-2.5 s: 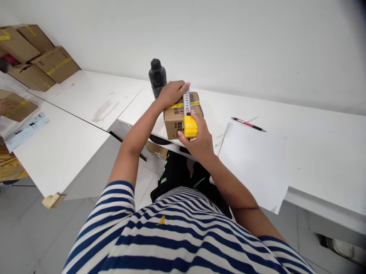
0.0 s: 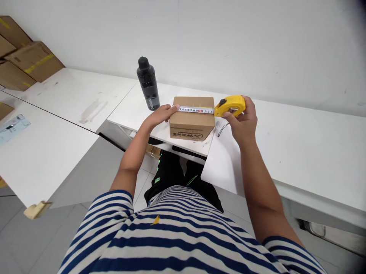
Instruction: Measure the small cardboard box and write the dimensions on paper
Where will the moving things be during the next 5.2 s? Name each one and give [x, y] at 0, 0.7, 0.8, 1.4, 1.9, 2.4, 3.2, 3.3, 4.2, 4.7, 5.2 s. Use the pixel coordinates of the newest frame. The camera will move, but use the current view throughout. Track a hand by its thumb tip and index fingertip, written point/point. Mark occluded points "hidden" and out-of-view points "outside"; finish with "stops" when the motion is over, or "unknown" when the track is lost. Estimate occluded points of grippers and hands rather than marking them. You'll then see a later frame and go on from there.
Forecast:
yellow tape measure: [232, 106] [218, 159] [211, 158] [205, 144] [202, 135] stops
red and black pen: [237, 122] [237, 122] [237, 122] [231, 118] [237, 132] [236, 131] [236, 131] [236, 131] stops
left hand: [180, 105]/[173, 113] [203, 158]/[211, 158] [201, 157]/[216, 158] [210, 152]/[208, 138] [205, 143]/[202, 128] [205, 145]/[203, 128] [206, 144]/[205, 131] [206, 144]/[205, 131] [207, 143]/[205, 131] [206, 143]/[204, 131] [200, 135]/[201, 133]
right hand: [222, 114]/[236, 95] [211, 168]/[224, 154] [206, 168]/[217, 156] [235, 119]/[235, 122] [228, 121]/[222, 127] [219, 125]/[225, 137] [220, 127]/[224, 136] [220, 127]/[224, 136] [222, 127]/[228, 136] [223, 126]/[230, 136] [224, 125]/[225, 135]

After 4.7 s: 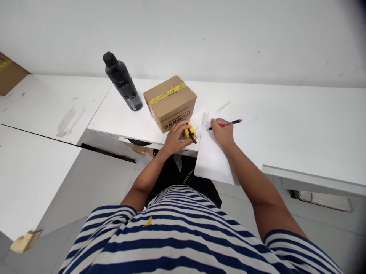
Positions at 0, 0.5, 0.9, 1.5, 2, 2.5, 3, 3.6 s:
small cardboard box: [170, 104] [170, 104] [170, 104] [170, 104] [172, 106] [170, 124] [164, 129] [164, 129]
yellow tape measure: [190, 132] [189, 132] [187, 140] [196, 142] [206, 129] [214, 109] [206, 120] [219, 107]
red and black pen: [225, 124] [225, 125] [217, 122] hidden hidden hidden hidden [213, 130]
left hand: [195, 140]/[191, 128] [187, 134]/[189, 130] [185, 126]/[187, 127] [215, 110]/[210, 122] [191, 108]/[184, 97] [181, 143]/[185, 117] [187, 135]/[192, 122] [145, 115]/[150, 109]
right hand: [209, 119]/[218, 129] [211, 119]/[213, 128] [218, 117]/[217, 108] [195, 139]/[189, 129] [210, 124]/[204, 120] [230, 99]/[214, 103] [204, 128]/[195, 114] [211, 119]/[222, 102]

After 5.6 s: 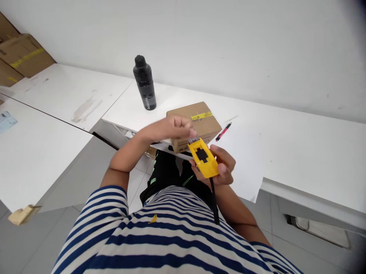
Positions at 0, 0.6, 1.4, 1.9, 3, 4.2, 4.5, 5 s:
small cardboard box: [194, 124] [194, 124] [191, 121] [182, 122] [186, 120] stops
yellow tape measure: [204, 158] [206, 143] [220, 147] [229, 131] [246, 113] [233, 110] [232, 113] [236, 114]
left hand: [201, 135]/[178, 132] [187, 105]/[182, 110] [199, 140]/[196, 114] [174, 147]/[168, 119] [171, 99]/[160, 108] unknown
right hand: [191, 160]/[211, 148] [197, 146]/[206, 137] [203, 149]/[227, 142] [213, 134]/[236, 131] [235, 122]/[262, 107] [223, 120]/[242, 107] [223, 123]/[242, 109] [226, 124]/[247, 109]

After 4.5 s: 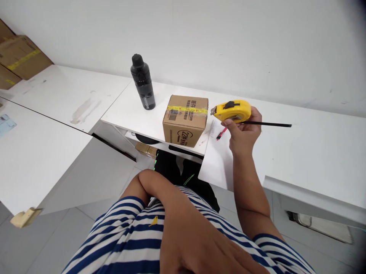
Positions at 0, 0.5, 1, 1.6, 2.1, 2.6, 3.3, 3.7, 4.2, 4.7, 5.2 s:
yellow tape measure: [232, 111] [236, 112] [238, 133] [202, 110] [182, 97] stops
red and black pen: [222, 132] [222, 132] [222, 132] [222, 132] [234, 129] [232, 129] [230, 129] [235, 132] [241, 131] [237, 134] [238, 133]
right hand: [223, 122]/[243, 107] [227, 123]/[248, 107] [228, 147]/[255, 125] [228, 124]/[229, 117] [220, 126]/[223, 123] unknown

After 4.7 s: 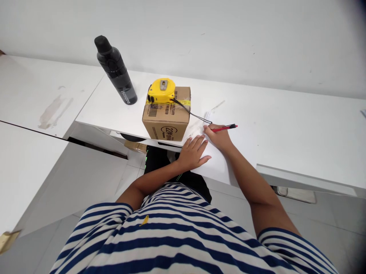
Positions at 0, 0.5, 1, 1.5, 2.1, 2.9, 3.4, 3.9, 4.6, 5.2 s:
yellow tape measure: [161, 91] [161, 91] [161, 91] [161, 91] [161, 91] [161, 94] [172, 105] [195, 106] [230, 95] [205, 99]
red and black pen: [222, 128] [222, 128] [222, 128] [223, 128] [223, 127] [211, 124] hidden hidden [207, 141] [207, 141]
left hand: [210, 157]/[206, 141] [209, 157]/[206, 141] [209, 157]/[206, 141] [209, 157]/[206, 141] [209, 157]/[206, 141] [152, 104]/[150, 93] [159, 114]/[161, 104] [169, 126]/[168, 110] [130, 98]/[123, 108] [148, 106]/[140, 115]
right hand: [202, 125]/[208, 133] [203, 125]/[208, 134] [203, 124]/[209, 134] [205, 124]/[209, 134] [205, 125]/[209, 134] [220, 117]/[217, 108] [175, 106]/[176, 97] [174, 132]/[216, 90] [215, 112]/[239, 78] [195, 112]/[210, 82]

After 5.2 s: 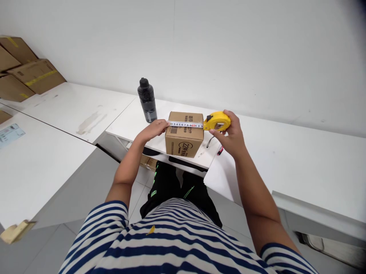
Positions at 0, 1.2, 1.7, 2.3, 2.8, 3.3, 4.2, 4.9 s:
small cardboard box: [185, 135] [185, 135] [175, 130] [182, 137] stops
yellow tape measure: [217, 122] [199, 141] [221, 137] [221, 137] [212, 139] [218, 127] [222, 165] [207, 155]
red and black pen: [221, 151] [221, 151] [221, 151] [221, 151] [221, 151] [221, 151] [221, 151] [221, 142]
left hand: [170, 123]/[163, 129] [198, 110]/[191, 116] [166, 122]/[166, 112] [157, 127]/[157, 121] [181, 132]/[167, 140] [170, 124]/[164, 135] [205, 166]/[211, 160] [214, 163]/[209, 150]
right hand: [209, 131]/[222, 110] [188, 146]/[196, 131] [211, 141]/[231, 133] [222, 137]/[226, 131] [204, 148]/[222, 129] [213, 128]/[218, 117] [212, 178]/[228, 157] [234, 140]/[227, 136]

